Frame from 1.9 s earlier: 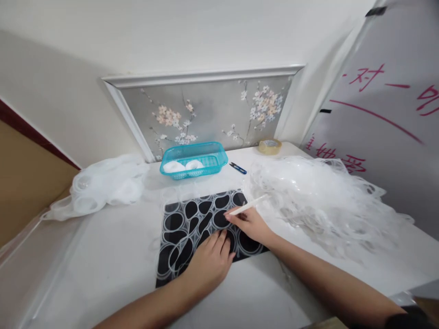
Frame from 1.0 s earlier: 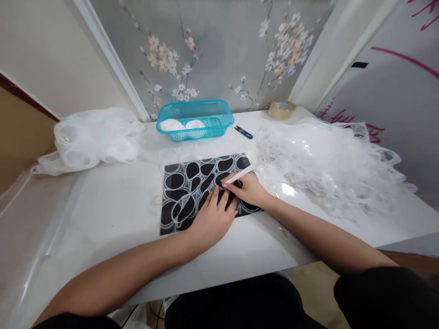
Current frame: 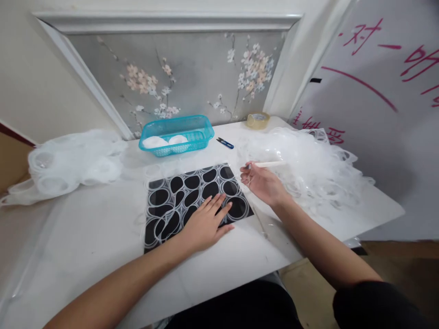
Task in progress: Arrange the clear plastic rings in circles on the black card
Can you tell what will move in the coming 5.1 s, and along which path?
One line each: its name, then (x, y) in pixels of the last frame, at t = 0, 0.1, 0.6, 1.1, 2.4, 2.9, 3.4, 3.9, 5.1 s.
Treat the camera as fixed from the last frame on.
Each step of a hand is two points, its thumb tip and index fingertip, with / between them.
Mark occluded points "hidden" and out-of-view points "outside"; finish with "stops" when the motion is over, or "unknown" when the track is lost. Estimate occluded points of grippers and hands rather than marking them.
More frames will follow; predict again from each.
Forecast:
white-handled craft knife: (268, 164) (261, 170) (251, 175) (272, 160) (266, 163) hidden (276, 149) (246, 179) (215, 146)
sheet of clear plastic rings: (194, 203) (195, 204) (194, 202) (194, 199) (204, 219) (204, 219) (182, 209) (193, 203) (172, 232)
bunch of clear plastic rings: (247, 177) (248, 177) (251, 176) (254, 175) (250, 179) hidden hidden hidden (229, 156)
left hand: (233, 227)/(231, 204) (233, 227)/(231, 205) (231, 221)/(227, 203) (225, 187)/(224, 192) (189, 169)/(189, 153) (91, 172)/(87, 157) (229, 208)/(228, 192) (242, 225)/(230, 202) (211, 180)/(211, 189)
right hand: (249, 163)/(244, 167) (237, 176)/(234, 179) (229, 185)/(228, 188) (255, 163)/(253, 164) (250, 167)/(248, 167) unknown

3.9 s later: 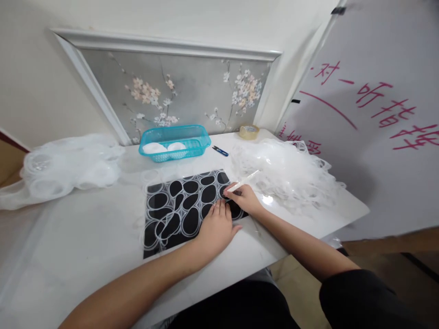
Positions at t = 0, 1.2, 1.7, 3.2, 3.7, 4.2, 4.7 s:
white-handled craft knife: (242, 182) (220, 152) (192, 137) (185, 207) stops
sheet of clear plastic rings: (192, 207) (187, 220) stops
bunch of clear plastic rings: hidden (229, 160) (184, 177) (153, 174) (147, 163) (153, 162) (164, 167)
left hand: (239, 226)/(227, 205) (216, 179)/(215, 188) (177, 150)/(184, 147) (144, 161)/(151, 141) (134, 160)/(142, 148) (156, 181)/(165, 180) (163, 196)/(169, 206)
right hand: (225, 192)/(224, 193) (232, 147)/(232, 147) (187, 125)/(186, 126) (138, 199)/(143, 182) (158, 161)/(162, 188) (244, 121)/(145, 127) (170, 170)/(147, 149)

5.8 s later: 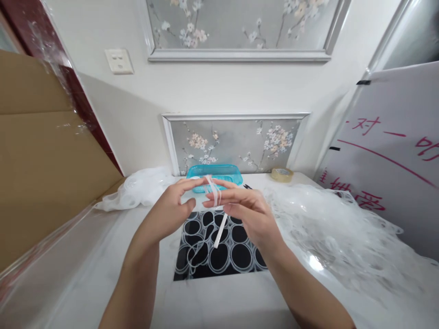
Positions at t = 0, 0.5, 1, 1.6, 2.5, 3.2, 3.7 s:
bunch of clear plastic rings: (214, 191) (218, 186) (225, 203) (208, 217) (234, 185) (211, 182) hidden
left hand: (201, 198)/(213, 179) (214, 202)/(215, 210) (216, 224)/(218, 227) (193, 232)/(209, 217) (228, 201)/(234, 194) (187, 230)/(190, 231) (193, 234)/(196, 236)
right hand: (221, 206)/(207, 197) (221, 221)/(222, 166) (237, 188)/(228, 185) (214, 236)/(211, 247) (240, 165)/(222, 165) (206, 178)/(208, 177) unknown

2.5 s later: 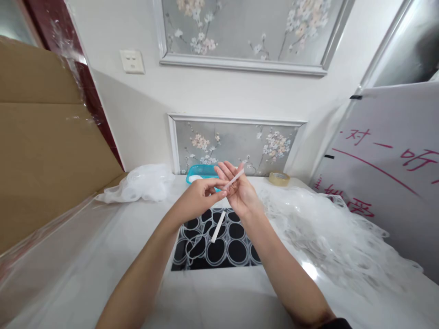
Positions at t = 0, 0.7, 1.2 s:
bunch of clear plastic rings: (234, 179) (210, 181) hidden
left hand: (228, 193)/(234, 188) (186, 224)/(189, 225) (192, 227)/(195, 230)
right hand: (241, 162)/(224, 161) (206, 177)/(208, 176) unknown

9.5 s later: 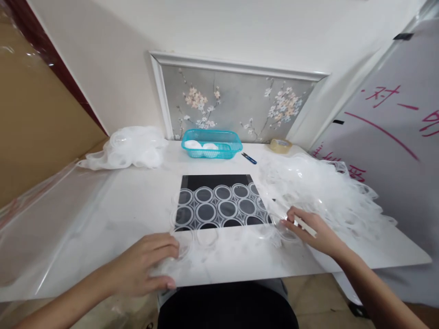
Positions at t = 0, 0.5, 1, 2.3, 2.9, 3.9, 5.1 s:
white-handled craft knife: (300, 223) (260, 186) (267, 173) (284, 198) (204, 191) (208, 192) (209, 194)
sheet of clear plastic rings: (221, 219) (218, 216) (219, 190) (221, 209) stops
left hand: (176, 276)/(177, 257) (182, 186)/(177, 191) (187, 183)/(184, 178) (183, 232)/(183, 231) (203, 244)/(203, 225) stops
right hand: (284, 220)/(295, 224) (257, 187)/(257, 188) (257, 176)/(260, 174) (282, 190)/(259, 192) (194, 191)/(199, 200) (198, 194)/(200, 202) (192, 205)/(190, 206)

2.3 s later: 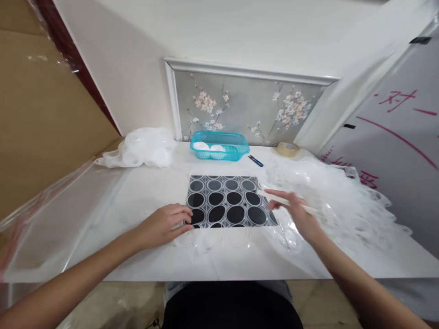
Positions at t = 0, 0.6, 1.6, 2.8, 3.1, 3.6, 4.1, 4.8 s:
white-handled craft knife: (292, 200) (212, 190) (215, 191) (217, 194) (217, 194) (207, 218) (236, 195) (234, 198)
left hand: (191, 228)/(191, 228) (210, 242)/(210, 223) (210, 240)/(211, 224) (210, 240)/(213, 224) (210, 240)/(213, 224) (208, 239)/(214, 226) (213, 242)/(214, 221) (215, 238)/(215, 216)
right hand: (289, 192)/(266, 193) (203, 190)/(206, 199) (206, 193)/(207, 201) (200, 204)/(198, 205) (200, 203)/(198, 204) (199, 208)/(194, 211) (219, 198)/(217, 201) (218, 204)/(214, 207)

